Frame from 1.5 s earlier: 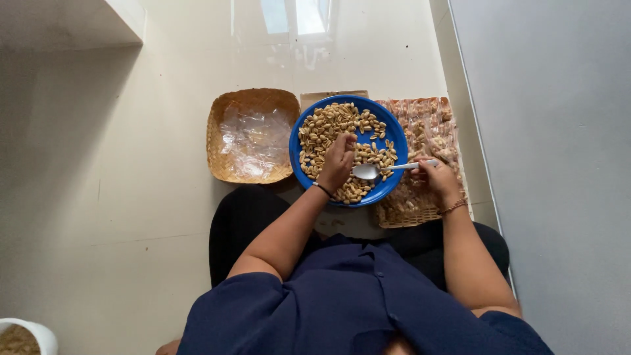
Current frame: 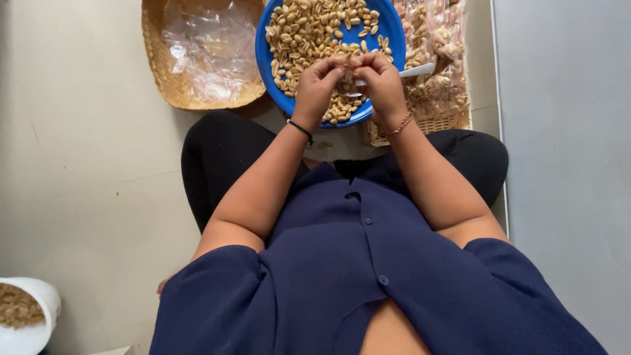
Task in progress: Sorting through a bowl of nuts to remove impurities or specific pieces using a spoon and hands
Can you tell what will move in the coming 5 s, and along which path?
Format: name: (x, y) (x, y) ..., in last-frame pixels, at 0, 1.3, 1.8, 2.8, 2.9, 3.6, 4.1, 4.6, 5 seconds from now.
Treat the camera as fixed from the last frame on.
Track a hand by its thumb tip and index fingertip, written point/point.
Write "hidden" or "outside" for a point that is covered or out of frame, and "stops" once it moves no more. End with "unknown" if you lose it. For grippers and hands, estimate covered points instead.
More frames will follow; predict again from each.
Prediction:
small clear plastic bag: (348, 75) (343, 81) (378, 58) (449, 14) (440, 22) hidden hidden hidden hidden
small clear plastic bag: hidden hidden hidden hidden hidden (234, 63) (226, 3) (328, 23) (346, 51)
left hand: (343, 69)/(350, 60) (340, 60)/(346, 66) (388, 68)/(383, 52) (300, 17)/(299, 12) (286, 8)/(283, 2) (233, 72)/(235, 74) (208, 3)/outside (305, 23)/(301, 15) (354, 58)/(350, 55)
right hand: (355, 72)/(357, 68) (351, 64)/(352, 65) (379, 62)/(386, 51) (448, 13)/(455, 10) (433, 22)/(444, 13) (460, 28)/(460, 28) (443, 35)/(438, 31) (353, 30)/(346, 24) (358, 52)/(368, 48)

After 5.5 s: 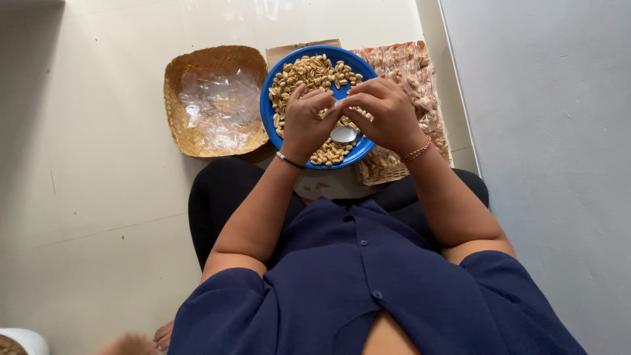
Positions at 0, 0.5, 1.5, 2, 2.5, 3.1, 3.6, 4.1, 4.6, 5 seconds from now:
metal spoon: (353, 132) (353, 132) (353, 132) (353, 132) (353, 132) (362, 129) (374, 67) (374, 95) (369, 96) (352, 98)
small clear plastic bag: (337, 105) (340, 110) (337, 131) (337, 132) (337, 128) (291, 109) (293, 111) (310, 110) (330, 111) (329, 107)
left hand: (345, 103)/(336, 113) (347, 116)/(344, 115) (334, 121)/(331, 126) (341, 147)/(352, 113) (345, 129)/(339, 127) (303, 100)/(294, 109) (309, 104)/(298, 109) (318, 103)/(315, 109) (334, 112)/(329, 106) (336, 114)/(327, 103)
right hand: (344, 109)/(343, 106) (345, 115)/(346, 111) (338, 136)/(338, 130) (340, 133)/(340, 132) (355, 126)/(347, 123) (393, 108)/(385, 109) (402, 53)/(386, 63) (415, 67)/(395, 86) (392, 65)/(381, 84) (356, 77)/(363, 90)

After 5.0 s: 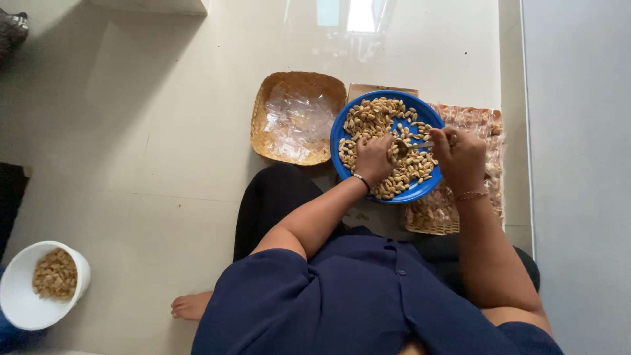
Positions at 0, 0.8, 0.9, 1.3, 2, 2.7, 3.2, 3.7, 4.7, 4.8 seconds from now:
metal spoon: (420, 145) (439, 161) (421, 166) (459, 158) (444, 126) (463, 138) (427, 158) (480, 141) (469, 145) (468, 152)
small clear plastic bag: (392, 149) (389, 140) (387, 144) (381, 133) (400, 131) (387, 139) (390, 136) (402, 135) (396, 139) (393, 139)
left hand: (398, 156)/(393, 145) (397, 150)/(392, 128) (389, 143)/(391, 138) (398, 136)/(385, 130) (409, 140)/(400, 130) (401, 140)/(390, 134) (411, 140)/(405, 131) (409, 141)/(408, 129) (395, 149)/(404, 125) (396, 147)/(401, 123)
right hand: (430, 128)/(433, 141) (460, 143)/(447, 156) (447, 148)/(434, 159) (496, 144)/(471, 153) (444, 96)/(454, 109) (490, 118)/(479, 133) (458, 144)/(438, 155) (514, 112)/(494, 126) (487, 128)/(472, 142) (500, 141)/(480, 151)

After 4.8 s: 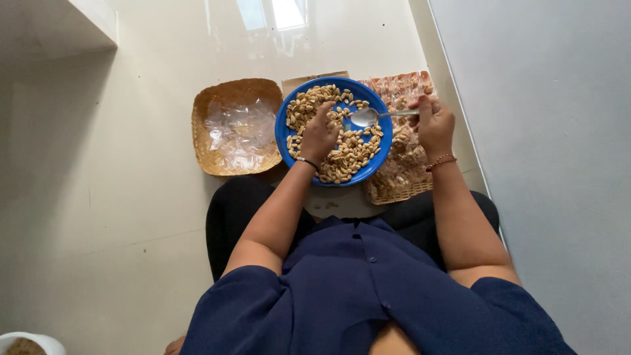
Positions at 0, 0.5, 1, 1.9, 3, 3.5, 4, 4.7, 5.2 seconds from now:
metal spoon: (389, 113) (388, 136) stops
small clear plastic bag: (332, 120) (337, 123) (335, 134) (354, 137) (353, 146) (348, 144) (346, 146) (356, 137) (352, 138)
left hand: (337, 128)/(334, 103) (357, 131)/(346, 104) (351, 145)/(341, 110) (349, 140)/(350, 143) (357, 151)/(357, 142) (350, 148)/(352, 137) (351, 153)/(349, 144) (354, 141)/(352, 133) (350, 134)/(347, 127)
right hand: (424, 96)/(411, 110) (398, 134)/(411, 120) (338, 141)/(335, 141) (355, 139)/(357, 135) (359, 138)/(360, 136) (350, 143)/(348, 139) (347, 150)/(344, 145) (355, 144)/(360, 125) (357, 140)/(357, 131)

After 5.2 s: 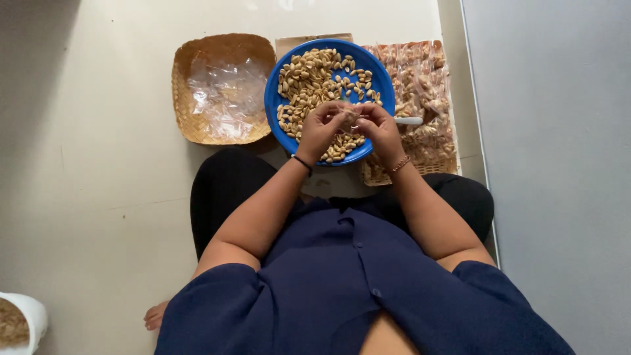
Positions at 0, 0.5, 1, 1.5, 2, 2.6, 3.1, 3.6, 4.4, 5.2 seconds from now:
small clear plastic bag: (350, 116) (347, 119) (347, 121) (357, 123) (393, 151) hidden hidden hidden hidden hidden
small clear plastic bag: hidden hidden hidden hidden hidden (235, 75) (216, 86) (310, 117) (329, 123) (335, 129)
left hand: (348, 112)/(346, 104) (346, 121)/(345, 115) (353, 130)/(351, 117) (365, 142)/(357, 105) (246, 84)/(244, 69) (240, 86)/(240, 82) (206, 80)/(206, 80) (313, 108)/(311, 106) (328, 120)/(331, 121) (334, 128)/(328, 132)
right hand: (356, 119)/(356, 109) (350, 120)/(351, 116) (358, 110)/(354, 123) (361, 124)/(364, 123) (397, 147)/(397, 146) (406, 139)/(402, 136) (407, 155)/(407, 157) (310, 124)/(314, 111) (333, 126)/(329, 115) (339, 133)/(336, 130)

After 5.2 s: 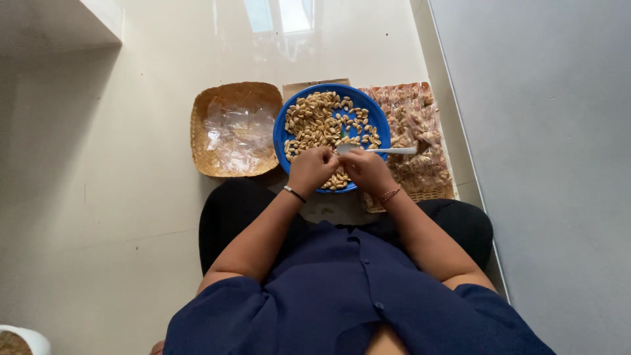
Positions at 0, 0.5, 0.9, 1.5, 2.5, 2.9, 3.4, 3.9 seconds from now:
metal spoon: (376, 151) (376, 151) (376, 151) (377, 145) (369, 137) (386, 122) (369, 117) (364, 115)
small clear plastic bag: (337, 160) (341, 162) (341, 164) (309, 144) (307, 137) (328, 137) (339, 131) (336, 130)
left hand: (336, 159)/(331, 163) (343, 167)/(344, 148) (346, 165)/(345, 158) (319, 144)/(312, 138) (322, 137)/(309, 139) (334, 140)/(328, 135) (343, 134)/(337, 129) (342, 130)/(335, 127)
right hand: (341, 163)/(338, 161) (346, 161)/(340, 156) (346, 168)/(343, 169) (399, 140)/(400, 136) (393, 123)/(384, 128) (418, 106)/(407, 113) (381, 103)/(376, 109) (379, 105)/(371, 108)

